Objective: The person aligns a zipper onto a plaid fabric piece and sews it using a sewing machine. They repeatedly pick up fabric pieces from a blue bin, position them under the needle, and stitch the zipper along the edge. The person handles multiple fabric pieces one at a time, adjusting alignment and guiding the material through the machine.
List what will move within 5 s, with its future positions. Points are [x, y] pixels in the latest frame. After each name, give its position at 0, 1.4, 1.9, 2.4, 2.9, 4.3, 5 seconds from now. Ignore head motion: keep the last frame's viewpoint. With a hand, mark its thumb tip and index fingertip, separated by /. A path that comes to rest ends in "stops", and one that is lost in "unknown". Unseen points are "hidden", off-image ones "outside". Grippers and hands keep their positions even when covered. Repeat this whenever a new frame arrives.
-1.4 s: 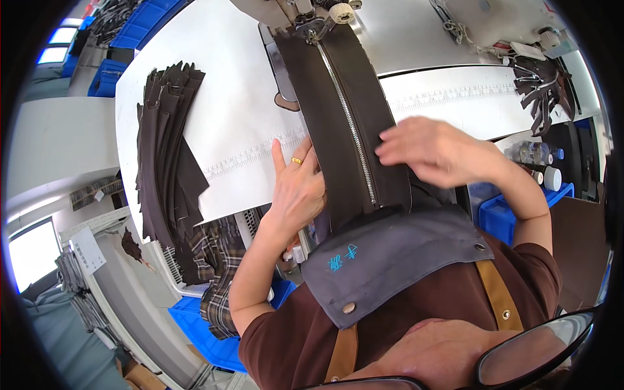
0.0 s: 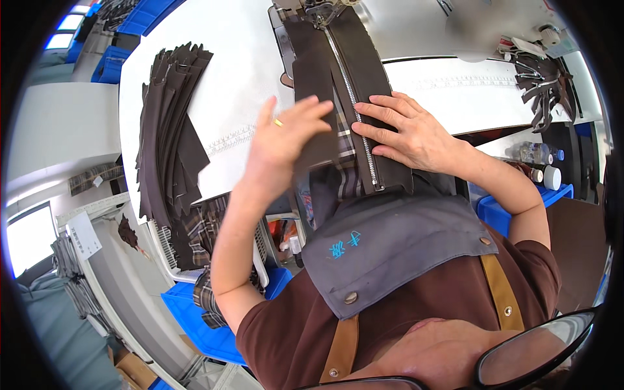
brown zipper panel with plaid fabric lining: [353, 117] [353, 109] [352, 105] [352, 102] [351, 101] [349, 99] [345, 76]
left hand: [308, 138]/[319, 129] [327, 140]/[344, 120] [312, 105]/[331, 88] [323, 41]/[338, 28] [331, 78]/[326, 55] [334, 74]/[326, 51] [319, 56]/[320, 40]
right hand: [380, 151]/[356, 126] [383, 155]/[362, 137] [381, 157]/[362, 134] [382, 161]/[362, 136] [385, 159]/[364, 138] [367, 82]/[346, 74] [363, 23]/[353, 24]

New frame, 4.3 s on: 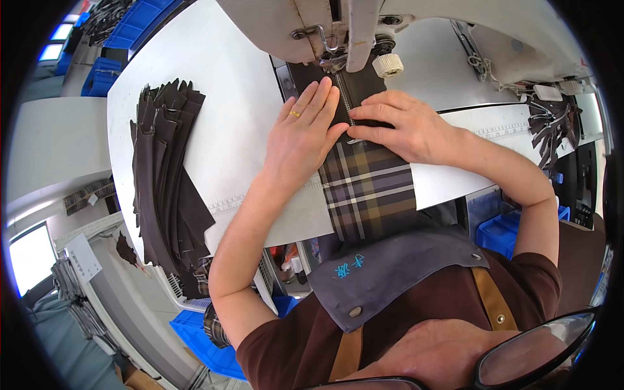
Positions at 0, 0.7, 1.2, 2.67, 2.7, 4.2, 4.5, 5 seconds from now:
brown zipper panel with plaid fabric lining: [359, 156] [354, 127] [352, 129] [349, 112] [348, 113] [348, 121] stops
left hand: [343, 124]/[333, 97] [325, 102]/[327, 83] [322, 84]/[325, 69] [323, 77]/[321, 70] [323, 77]/[321, 70] [307, 83]/[322, 74] stops
right hand: [378, 135]/[357, 128] [376, 63]/[364, 60] [340, 88]/[345, 80] [362, 143]/[352, 133] [363, 143]/[352, 134] [363, 82]/[341, 73] stops

